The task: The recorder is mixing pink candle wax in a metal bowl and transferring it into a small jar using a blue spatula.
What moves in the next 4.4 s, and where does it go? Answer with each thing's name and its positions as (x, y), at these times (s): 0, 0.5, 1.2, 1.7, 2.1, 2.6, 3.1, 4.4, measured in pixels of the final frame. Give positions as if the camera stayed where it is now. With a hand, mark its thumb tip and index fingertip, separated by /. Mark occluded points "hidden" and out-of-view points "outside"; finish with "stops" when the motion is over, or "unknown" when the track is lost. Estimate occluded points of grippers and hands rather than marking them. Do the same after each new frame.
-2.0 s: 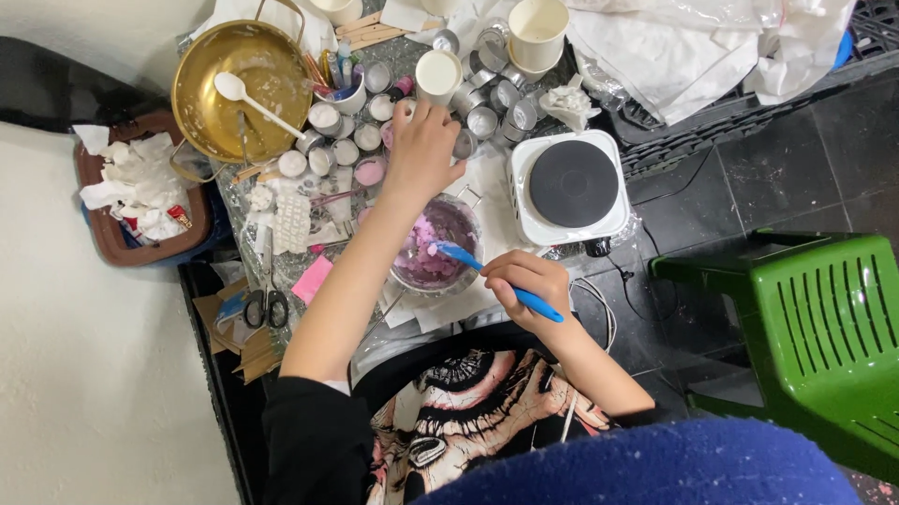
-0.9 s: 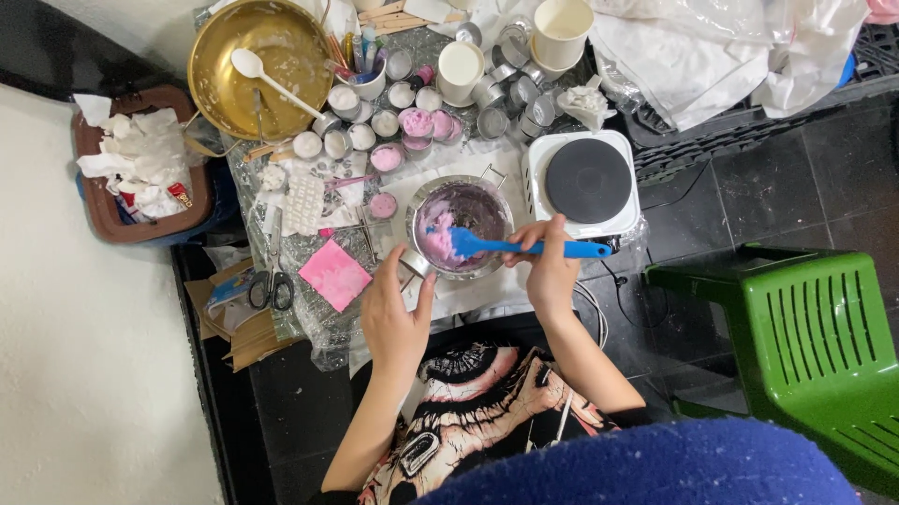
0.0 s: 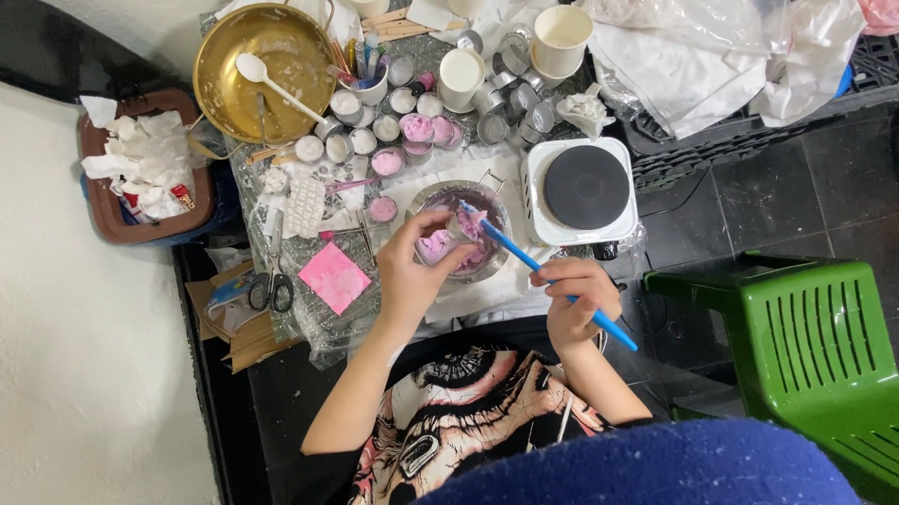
blue spatula: (545, 274) (545, 280) (523, 283) (567, 280) (547, 258) (528, 269) (547, 274) (557, 259)
small metal tealight tin: (435, 245) (446, 222) (446, 230) (447, 224) (473, 233) (454, 222) (435, 212) (449, 234)
left hand: (471, 246)/(444, 214) (459, 239)/(436, 216) (455, 247)/(441, 220) (443, 242)/(434, 216) (471, 251)/(465, 221) (458, 238)/(451, 216) (428, 228)/(420, 201) (452, 251)/(436, 226)
right hand: (596, 302)/(555, 290) (601, 296)/(551, 297) (545, 313)/(521, 305) (622, 311)/(574, 299) (613, 284)/(562, 280) (582, 299)/(536, 295) (599, 300)/(555, 295) (635, 243)/(590, 267)

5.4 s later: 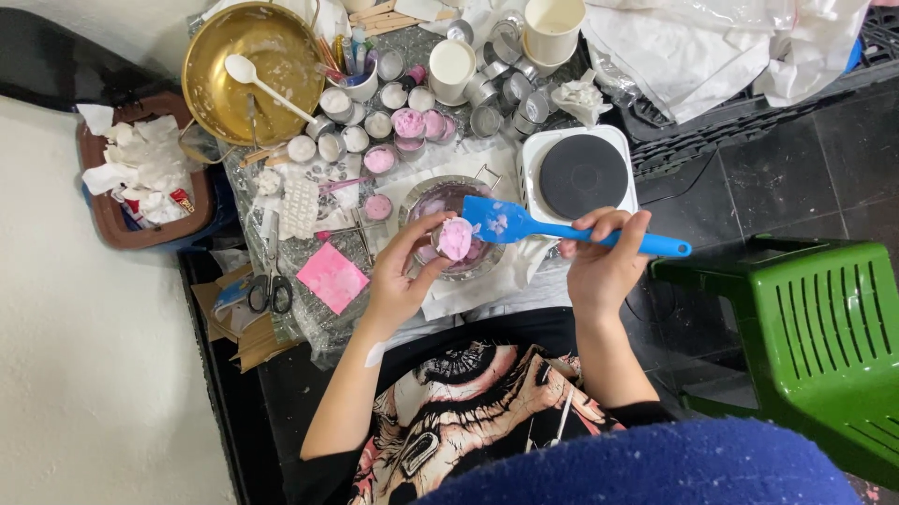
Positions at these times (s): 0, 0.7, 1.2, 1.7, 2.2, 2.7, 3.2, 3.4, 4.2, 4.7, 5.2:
blue spatula: (573, 233) (563, 236) (576, 246) (558, 255) (566, 273) (552, 270) (521, 272) (516, 270) (516, 258) (496, 219) (478, 244)
small metal tealight tin: (452, 238) (460, 240) (448, 234) (447, 224) (441, 221) (430, 224) (390, 152) (403, 123) stops
small metal tealight tin: hidden hidden hidden hidden hidden hidden hidden hidden hidden (425, 193) (409, 275)
left hand: (450, 259)/(438, 215) (455, 259)/(446, 219) (456, 252)/(437, 208) (449, 243)/(443, 202) (447, 242)/(436, 204) (438, 237)/(414, 210) (401, 169)/(382, 134) (412, 143)/(393, 107) (497, 148)/(493, 109) (441, 200)/(427, 167) (429, 282)/(397, 258)
right hand: (651, 218)/(602, 237) (638, 225)/(594, 243) (635, 250)/(593, 260) (602, 260)/(569, 275) (610, 274)/(575, 293) (574, 267)/(554, 288) (528, 261)/(520, 286) (522, 260)/(516, 285) (515, 265)/(517, 270) (502, 220)/(499, 216) (482, 244)/(482, 240)

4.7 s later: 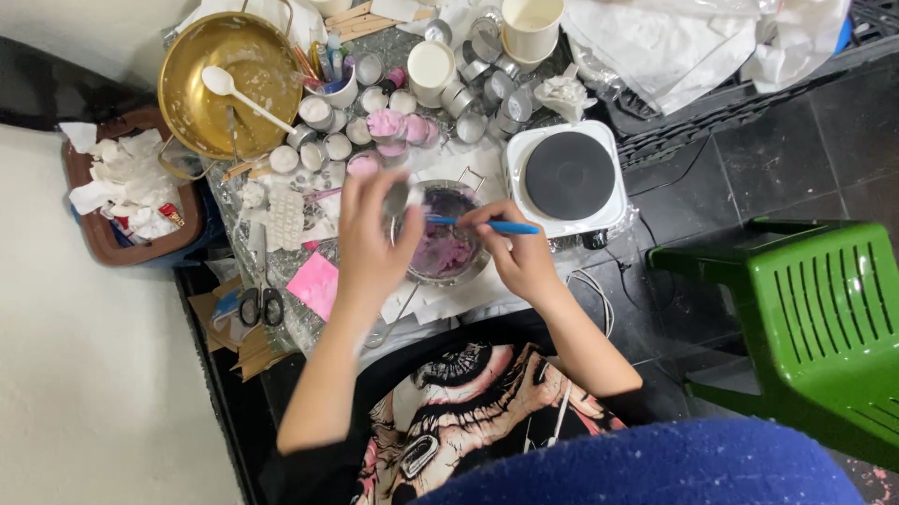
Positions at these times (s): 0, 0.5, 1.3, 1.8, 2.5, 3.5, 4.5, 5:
blue spatula: (475, 223) (457, 249) (512, 255) (489, 254) (530, 242) (523, 244) (516, 232) (494, 223)
steel bowl with wire handle: (440, 234) (430, 234) (430, 239) (427, 243) (384, 245) stops
small metal tealight tin: (400, 201) (392, 282) (389, 281) (416, 290) (388, 261) (413, 229) (403, 227) (411, 239)
left hand: (417, 207)/(401, 174) (413, 288)/(379, 266) (416, 287)/(379, 266) (438, 296)/(402, 273) (409, 271)/(377, 240) (426, 246)/(399, 216) (413, 243)/(389, 217) (412, 257)/(402, 222)
right hand: (480, 224)/(477, 220) (461, 249)/(461, 245) (531, 241)/(526, 241) (513, 243)/(517, 235) (575, 234)/(565, 229) (568, 244)/(555, 235) (569, 226)/(551, 227) (535, 239)/(519, 224)

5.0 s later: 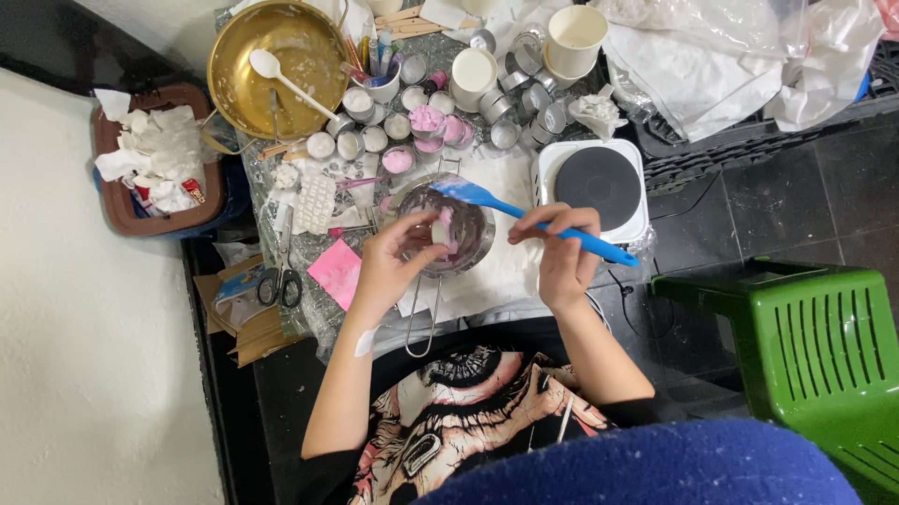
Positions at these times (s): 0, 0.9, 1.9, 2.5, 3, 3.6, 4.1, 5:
blue spatula: (534, 222) (546, 245) (503, 222) (520, 240) (500, 267) (526, 242) (502, 275) (544, 252)
small metal tealight tin: (441, 231) (426, 223) (428, 216) (441, 218) (445, 214) (418, 221) (429, 224) (431, 225)
left hand: (441, 249)/(434, 214) (430, 247)/(411, 213) (434, 232)/(412, 203) (449, 236)/(422, 204) (450, 231)/(424, 202) (421, 238)/(395, 211) (441, 237)/(419, 218) (436, 241)/(420, 213)
right hand: (575, 240)/(557, 225) (580, 266)/(562, 250) (507, 224)/(497, 225) (530, 227)/(516, 236) (526, 255)/(511, 260) (570, 240)/(552, 243) (519, 303)/(508, 289) (567, 262)/(560, 258)

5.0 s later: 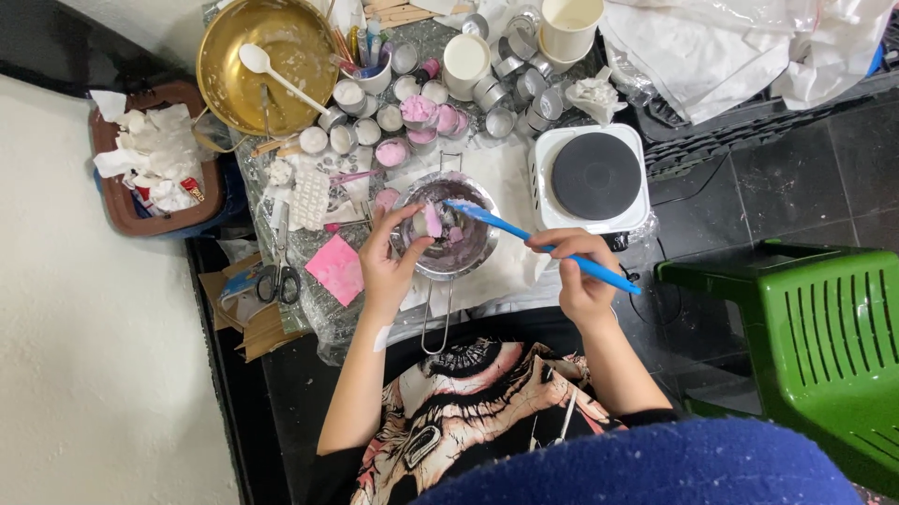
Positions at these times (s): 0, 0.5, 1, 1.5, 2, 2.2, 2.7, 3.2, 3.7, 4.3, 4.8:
blue spatula: (541, 245) (522, 240) (504, 236) (507, 251) (506, 251) (524, 239) (511, 263) (513, 277) (526, 298) (509, 318) (514, 306)
small metal tealight tin: (427, 220) (430, 220) (438, 222) (448, 217) (418, 216) (412, 226) (433, 224) (422, 214) (427, 214) stops
left hand: (433, 236)/(415, 209) (435, 234)/(418, 208) (445, 238)/(426, 206) (457, 235)/(435, 205) (425, 232)/(402, 208) (413, 237)/(395, 216) (444, 239)/(414, 218) (428, 235)/(405, 208) (433, 238)/(412, 199) (434, 238)/(414, 205) (436, 239)/(412, 209)
right hand: (564, 255)/(558, 250) (522, 257)/(527, 252) (499, 259)/(501, 249) (539, 236)/(520, 247) (542, 238)/(527, 248) (568, 229)/(548, 239) (543, 287)/(526, 275) (544, 307)/(528, 294) (556, 343)/(540, 324) (522, 372)/(517, 341) (535, 353)/(526, 330)

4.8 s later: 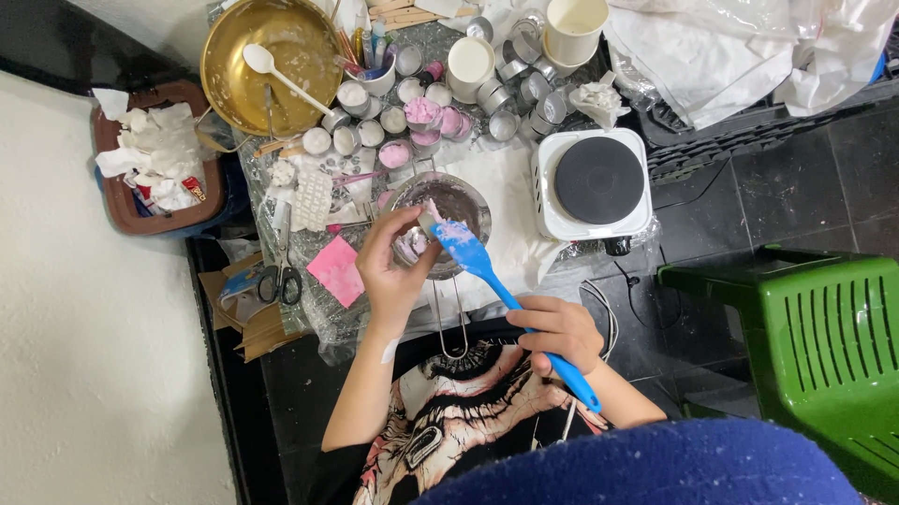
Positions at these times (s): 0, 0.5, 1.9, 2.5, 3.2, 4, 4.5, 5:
blue spatula: (515, 309) (531, 292) (547, 251) (556, 284) (516, 282) (551, 248) (539, 295) (546, 278)
small metal tealight tin: (430, 219) (443, 233) (434, 227) (436, 231) (425, 242) (432, 223) (422, 218) (428, 228)
left hand: (438, 240)/(415, 210) (444, 251)/(435, 231) (434, 253)/(426, 212) (445, 255)/(424, 216) (447, 254)/(420, 234) (441, 247)/(416, 210) (432, 241)/(406, 204) (424, 244)/(418, 204)
right hand: (535, 356)/(526, 333) (561, 330)/(546, 316) (597, 276)/(562, 264) (596, 298)/(594, 290) (545, 292)/(546, 296) (593, 266)/(584, 261) (573, 327)/(560, 314) (584, 306)/(566, 297)

